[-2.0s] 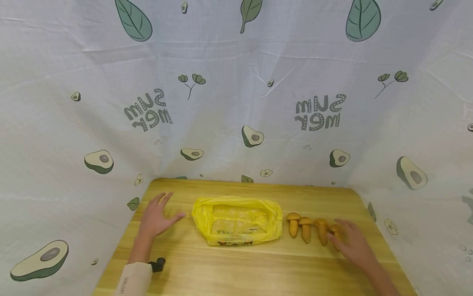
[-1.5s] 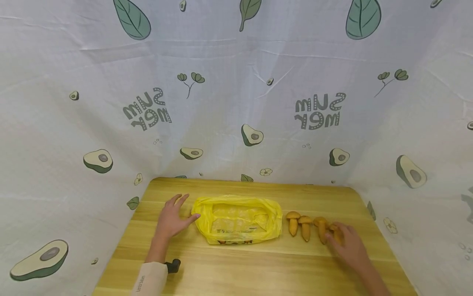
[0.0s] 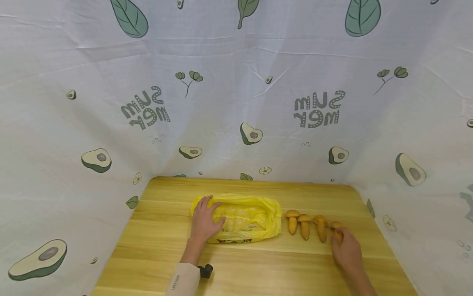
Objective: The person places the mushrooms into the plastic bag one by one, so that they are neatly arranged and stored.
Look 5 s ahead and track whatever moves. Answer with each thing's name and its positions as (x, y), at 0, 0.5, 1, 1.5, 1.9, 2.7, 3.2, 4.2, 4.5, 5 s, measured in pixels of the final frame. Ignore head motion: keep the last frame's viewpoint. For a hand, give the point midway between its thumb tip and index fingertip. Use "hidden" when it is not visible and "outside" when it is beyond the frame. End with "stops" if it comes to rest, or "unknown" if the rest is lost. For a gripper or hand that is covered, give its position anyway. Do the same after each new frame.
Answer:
orange toy mushroom: (337, 230) (337, 231) (336, 232) (334, 229) (329, 222) (301, 214) (279, 212) (243, 212) (237, 213) (226, 214)
left hand: (231, 212) (217, 214) (214, 215) stops
right hand: (345, 235) (346, 236) (345, 238) (345, 235) (339, 228) (310, 219) (288, 218) (250, 217) (244, 217) (233, 218)

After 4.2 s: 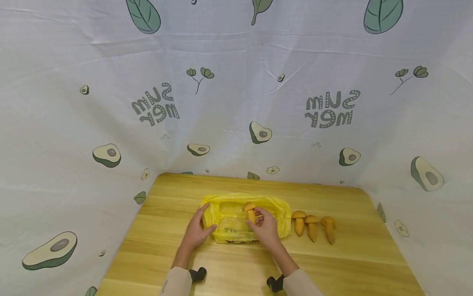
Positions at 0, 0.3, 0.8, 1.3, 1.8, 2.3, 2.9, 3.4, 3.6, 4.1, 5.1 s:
orange toy mushroom: (251, 212) (244, 212) (233, 213) (228, 216) (226, 217) stops
right hand: (258, 217) (251, 216) (240, 218) (234, 220) (233, 223) (241, 223) (273, 222) (302, 225) (312, 227) (331, 232) (344, 239)

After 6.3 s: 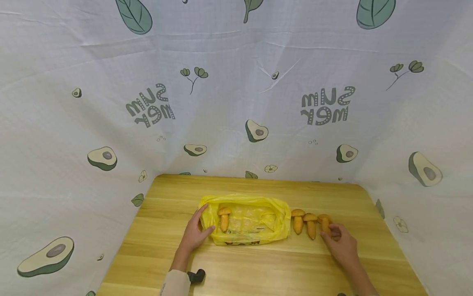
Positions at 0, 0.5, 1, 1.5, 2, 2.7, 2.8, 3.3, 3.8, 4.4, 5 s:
orange toy mushroom: (324, 224) (326, 224) (325, 220) (317, 218) (310, 213) (296, 210) (293, 209) (278, 207) (262, 209) (250, 213) (242, 213)
right hand: (336, 232) (337, 232) (336, 228) (328, 225) (320, 220) (306, 216) (303, 215) (287, 213) (272, 215) (259, 219) (251, 219)

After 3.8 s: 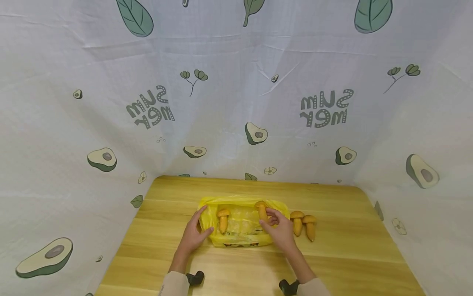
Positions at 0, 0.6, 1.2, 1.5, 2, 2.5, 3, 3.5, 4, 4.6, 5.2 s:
orange toy mushroom: (262, 210) (249, 214) (241, 215) (238, 217) stops
right hand: (271, 217) (258, 220) (250, 221) (247, 223) (245, 223) (245, 223) (256, 221) (273, 220) (290, 219) (306, 220) (317, 224)

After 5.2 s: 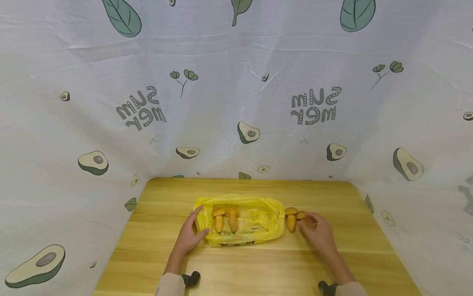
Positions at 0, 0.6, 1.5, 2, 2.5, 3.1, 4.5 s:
orange toy mushroom: (302, 218) (302, 218) (304, 220) (305, 219) (307, 218) (306, 217) (290, 208)
right hand: (311, 220) (316, 222) (314, 226) (315, 226) (317, 224) (315, 223) (298, 213)

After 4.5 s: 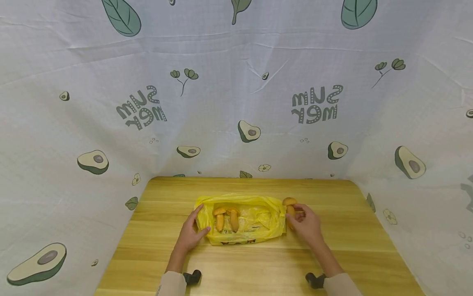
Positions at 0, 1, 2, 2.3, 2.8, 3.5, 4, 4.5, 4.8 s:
orange toy mushroom: (290, 207) (265, 209) (250, 214) (248, 215) (246, 218) stops
right hand: (299, 212) (272, 215) (257, 219) (255, 220) (254, 223) (258, 224) (272, 220) (287, 216) (293, 216)

